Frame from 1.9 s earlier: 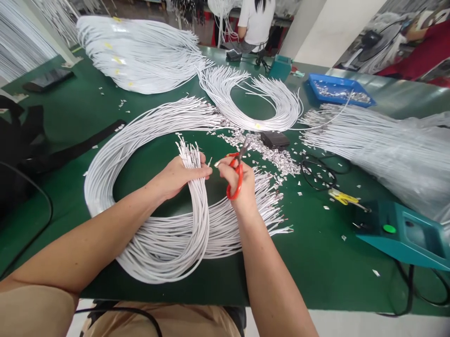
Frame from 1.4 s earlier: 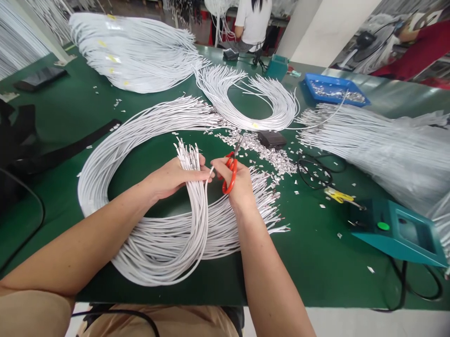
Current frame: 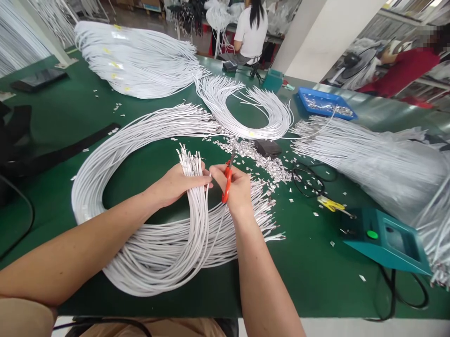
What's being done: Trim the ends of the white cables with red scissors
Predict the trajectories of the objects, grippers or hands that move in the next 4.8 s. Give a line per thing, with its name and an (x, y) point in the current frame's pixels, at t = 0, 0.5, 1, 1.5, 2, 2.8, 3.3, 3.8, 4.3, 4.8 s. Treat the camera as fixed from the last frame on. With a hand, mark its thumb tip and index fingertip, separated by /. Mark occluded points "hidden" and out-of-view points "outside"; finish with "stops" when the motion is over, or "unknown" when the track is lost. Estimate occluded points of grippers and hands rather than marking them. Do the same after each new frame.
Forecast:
red-handled scissors: (229, 177) (222, 181) (213, 184) (213, 183) (234, 174) (229, 176) (224, 178) (232, 174) (236, 174) (231, 177)
left hand: (214, 179)/(205, 173) (208, 176)/(202, 171) (206, 177)/(198, 173) (208, 176)/(200, 171) (211, 180)/(203, 174) (211, 182)/(202, 173) (210, 182)/(201, 173) (211, 183)/(209, 175) (213, 183)/(212, 180) (212, 180)/(203, 176)
right hand: (213, 167)/(214, 173) (210, 176)/(215, 184) (210, 183)/(216, 193) (213, 182)/(216, 191) (216, 171)/(212, 172) (211, 175)/(213, 179) (210, 170)/(211, 176) (217, 166)/(214, 170) (224, 162)/(218, 168) (209, 170)/(210, 170)

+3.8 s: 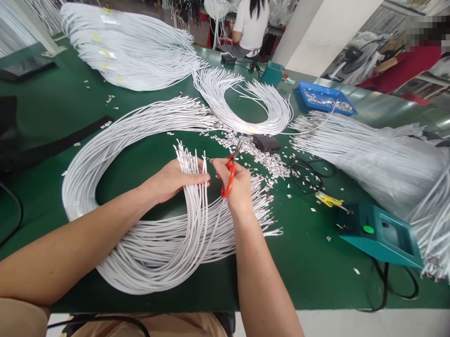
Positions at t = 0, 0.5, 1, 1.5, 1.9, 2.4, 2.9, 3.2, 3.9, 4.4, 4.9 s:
red-handled scissors: (231, 169) (235, 169) (229, 172) (217, 179) (212, 181) (215, 181) (232, 170) (228, 171) (236, 170) (236, 168) (232, 170)
left hand: (209, 179)/(206, 170) (211, 178)/(210, 176) (209, 175)/(201, 172) (206, 174)/(202, 168) (204, 174)/(193, 170) (204, 173)/(194, 169) (210, 178)/(198, 171) (208, 178)/(196, 171) (209, 176)/(203, 171) (212, 180)/(204, 174) (209, 176)/(209, 154)
right hand: (215, 161)/(212, 165) (222, 157)/(216, 163) (207, 165)/(208, 165) (208, 175)/(217, 185) (207, 179)/(218, 191) (211, 179)/(219, 189) (211, 164)/(210, 169) (206, 166)/(214, 174) (219, 164)/(219, 170) (220, 156)/(218, 169) (214, 159)/(213, 164)

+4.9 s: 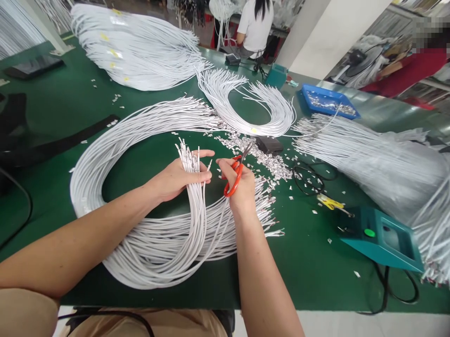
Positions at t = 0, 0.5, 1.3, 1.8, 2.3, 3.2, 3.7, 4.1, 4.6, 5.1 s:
red-handled scissors: (236, 171) (229, 173) (220, 178) (227, 177) (218, 181) (219, 181) (240, 171) (233, 172) (225, 172) (217, 177)
left hand: (213, 176)/(213, 155) (214, 179)/(216, 158) (212, 174)/(211, 161) (211, 175)/(208, 161) (211, 176)/(205, 170) (211, 173)/(199, 168) (213, 175)/(199, 171) (214, 177)/(201, 172) (211, 176)/(197, 168) (210, 173)/(198, 166)
right hand: (219, 160)/(217, 165) (212, 164)/(211, 168) (218, 177)/(223, 185) (215, 174)/(226, 184) (210, 177)/(225, 189) (212, 178)/(225, 190) (221, 166)/(217, 169) (215, 165)/(217, 175) (209, 165)/(213, 172) (209, 168)/(214, 176)

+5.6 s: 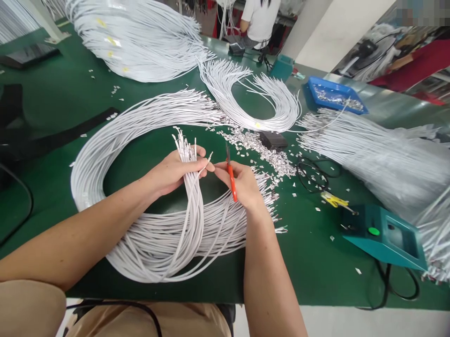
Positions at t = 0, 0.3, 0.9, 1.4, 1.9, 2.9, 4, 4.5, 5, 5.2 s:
red-handled scissors: (231, 173) (223, 176) (225, 178) (225, 178) (240, 169) (236, 169) (231, 171) (241, 167) (228, 174) (222, 175)
left hand: (211, 162)/(203, 156) (212, 163)/(203, 158) (214, 167)/(203, 162) (214, 164)/(202, 161) (218, 168)/(204, 166) (217, 173)/(209, 165) (214, 160)/(214, 159) (218, 168)/(213, 163) stops
right hand: (215, 170)/(214, 172) (214, 176)/(225, 186) (214, 177)/(230, 189) (216, 176)/(229, 187) (220, 163)/(217, 166) (221, 158)/(220, 165) (210, 166)/(211, 169) (223, 157)/(221, 165) (218, 170)/(221, 176) (216, 173)/(225, 183)

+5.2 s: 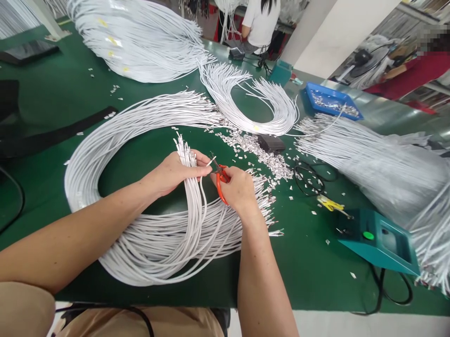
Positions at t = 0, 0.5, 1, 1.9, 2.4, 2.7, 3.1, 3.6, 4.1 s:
red-handled scissors: (219, 177) (219, 177) (240, 170) (234, 170) (235, 169) (229, 175) (235, 171) (232, 171) (216, 178)
left hand: (213, 170)/(208, 165) (213, 167)/(208, 165) (216, 172)/(213, 173) (215, 177)/(204, 168) (213, 181)/(214, 164) (213, 179)/(213, 162) (213, 181)/(214, 164) (213, 175)/(204, 165) (209, 172)/(195, 159)
right hand: (213, 174)/(222, 185) (215, 175)/(221, 186) (222, 163)/(216, 159) (221, 156)/(218, 166) (229, 161)/(228, 168) (212, 169)/(213, 173) (215, 166)/(217, 171) (215, 163)/(215, 172) (210, 177)/(218, 189)

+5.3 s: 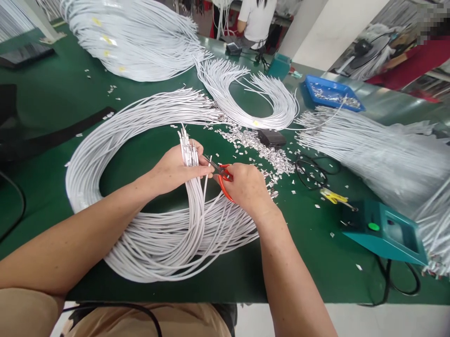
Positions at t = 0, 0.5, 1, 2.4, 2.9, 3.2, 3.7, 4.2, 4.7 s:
red-handled scissors: (222, 174) (240, 166) (236, 167) (241, 169) (229, 174) (227, 177) (227, 176) (251, 170) (244, 171)
long looped bundle of white cables: (196, 210) (199, 213) (199, 214) (204, 214) stops
left hand: (212, 170)/(201, 157) (218, 174)/(206, 161) (218, 174)/(205, 162) (223, 177)/(215, 170) (222, 172)/(218, 164) (222, 171)/(216, 166) (222, 170)/(209, 164) (227, 175)/(214, 170) (224, 175)/(210, 167)
right hand: (217, 174)/(226, 185) (220, 163)/(217, 167) (217, 161)/(219, 168) (221, 161)/(220, 164) (223, 171)/(233, 182) (221, 174)/(235, 187) (223, 174)/(234, 188) (230, 162)/(221, 166) (224, 164)/(227, 172)

